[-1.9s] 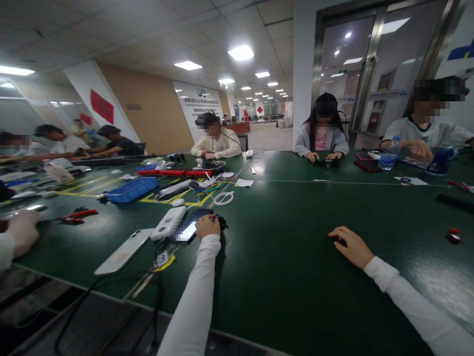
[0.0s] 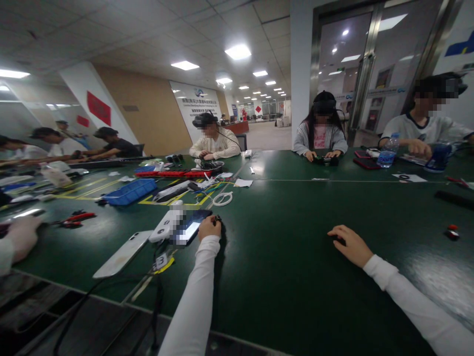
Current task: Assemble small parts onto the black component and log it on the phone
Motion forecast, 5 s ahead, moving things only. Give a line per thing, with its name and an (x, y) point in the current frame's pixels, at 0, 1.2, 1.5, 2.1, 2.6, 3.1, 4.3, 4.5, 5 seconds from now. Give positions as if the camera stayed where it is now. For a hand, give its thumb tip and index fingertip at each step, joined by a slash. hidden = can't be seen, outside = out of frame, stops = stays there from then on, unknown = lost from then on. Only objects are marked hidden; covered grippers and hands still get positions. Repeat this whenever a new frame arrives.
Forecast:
black component: (220, 223) (328, 233) (328, 232) (329, 234) (326, 236) (325, 238) (235, 215) (225, 218) (224, 218)
small square metal part: hidden hidden (321, 228) (321, 228) (294, 208) (237, 201) hidden hidden hidden
left hand: (218, 221)/(216, 218) (320, 232)/(323, 227) (318, 233)/(322, 227) (319, 233)/(322, 229) (295, 212)/(293, 208) (238, 203)/(241, 203) (236, 214)/(235, 213) (226, 216)/(224, 214) (220, 215)/(216, 215)
right hand: (335, 242)/(328, 235) (326, 245)/(323, 219) (325, 246)/(322, 218) (325, 247)/(322, 220) (325, 248)/(322, 221) (325, 248)/(322, 222) (327, 245)/(323, 222) (328, 247)/(323, 225) (328, 248)/(323, 226)

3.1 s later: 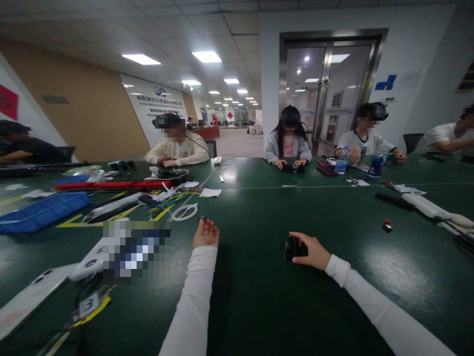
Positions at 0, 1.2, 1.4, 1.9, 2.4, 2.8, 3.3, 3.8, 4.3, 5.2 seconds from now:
black component: (295, 248) (199, 235) (187, 239) (186, 239) (188, 238) (189, 237) (190, 238) (191, 239) (190, 239) (238, 238)
left hand: (204, 220)/(207, 220) (201, 233)/(200, 232) (188, 237)/(186, 235) (181, 236)/(176, 237) (184, 234)/(179, 237) (185, 235)/(179, 238) (186, 236)/(182, 238) (187, 235)/(181, 237) (188, 236)/(183, 238) (241, 238)/(240, 235)

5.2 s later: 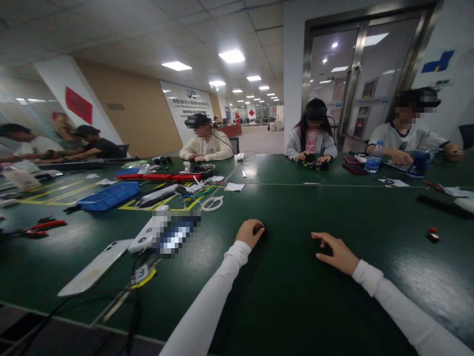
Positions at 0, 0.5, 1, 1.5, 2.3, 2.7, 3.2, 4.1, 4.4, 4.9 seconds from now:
black component: (260, 228) (319, 246) (320, 244) (320, 244) (319, 243) (315, 246) (316, 246) (242, 218) (207, 227) (209, 227)
small square metal part: hidden (310, 241) (312, 238) (311, 238) (307, 234) (299, 226) (295, 224) hidden hidden hidden
left hand: (263, 229)/(262, 227) (312, 249)/(313, 243) (311, 243)/(314, 237) (309, 244)/(313, 238) (305, 239)/(307, 233) (299, 232)/(299, 226) (296, 229)/(294, 224) (241, 218)/(240, 214) (205, 223)/(202, 223) (206, 224)/(204, 222)
right hand: (318, 254)/(312, 234) (317, 264)/(310, 232) (317, 257)/(315, 225) (319, 257)/(313, 226) (319, 256)/(314, 223) (318, 260)/(311, 226) (316, 257)/(311, 230) (319, 247)/(315, 230) (320, 250)/(314, 233) (320, 251)/(314, 234)

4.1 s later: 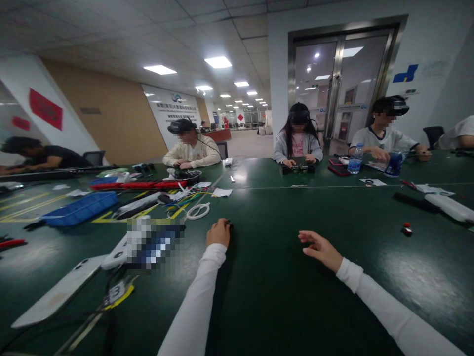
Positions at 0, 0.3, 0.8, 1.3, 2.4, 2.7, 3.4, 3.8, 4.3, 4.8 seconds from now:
black component: (229, 225) (192, 238) (194, 238) (195, 239) (196, 240) (196, 240) (194, 240) (226, 233) (305, 249) (305, 248)
left hand: (228, 225)/(227, 222) (190, 234)/(186, 233) (191, 235)/(189, 233) (188, 235)/(186, 235) (192, 236)/(189, 236) (192, 235)/(189, 236) (192, 236)/(186, 237) (227, 233)/(226, 230) (297, 251)/(299, 244) (295, 250)/(297, 244)
right hand: (305, 250)/(300, 233) (305, 253)/(300, 236) (306, 255)/(300, 238) (305, 255)/(300, 238) (306, 256)/(300, 240) (304, 257)/(299, 240) (304, 257)/(298, 240) stops

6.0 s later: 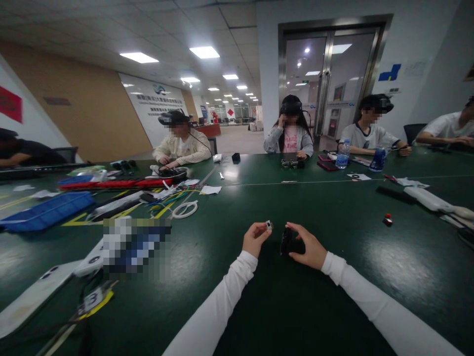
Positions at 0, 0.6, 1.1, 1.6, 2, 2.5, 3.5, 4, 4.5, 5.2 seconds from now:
black component: (291, 242) (290, 247) (286, 239) (186, 235) (180, 240) (181, 241) (181, 240) (181, 240) (183, 239) (184, 239)
small square metal part: (269, 224) (258, 221) (281, 237) hidden hidden hidden hidden hidden hidden hidden
left hand: (271, 231)/(268, 226) (260, 225)/(256, 223) (281, 244)/(282, 238) (183, 234)/(179, 235) (172, 237)/(167, 238) (176, 239)/(170, 242) (176, 238)/(170, 241) (177, 238)/(171, 239) (179, 237)/(176, 237) (182, 236)/(179, 236)

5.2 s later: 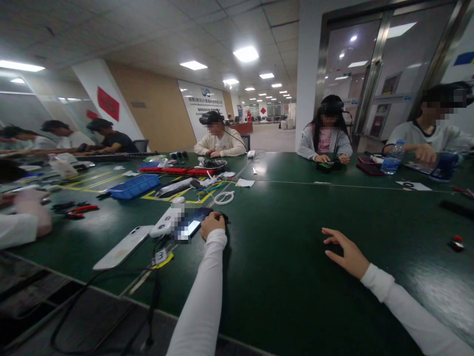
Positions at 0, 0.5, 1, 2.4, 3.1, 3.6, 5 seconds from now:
black component: (224, 219) (225, 218) (225, 220) (226, 220) (277, 227) (317, 249) (321, 244)
small square metal part: hidden hidden hidden hidden (279, 225) (310, 243) (295, 220)
left hand: (222, 216)/(219, 216) (223, 216)/(220, 215) (224, 216)/(222, 215) (225, 217)/(221, 216) (277, 230)/(278, 226) (308, 249)/(311, 242) (297, 228)/(294, 222)
right hand: (329, 251)/(324, 229) (329, 251)/(324, 230) (328, 252)/(323, 232) (328, 252)/(322, 233) (325, 254)/(320, 233) (313, 261)/(312, 231) (319, 254)/(318, 224)

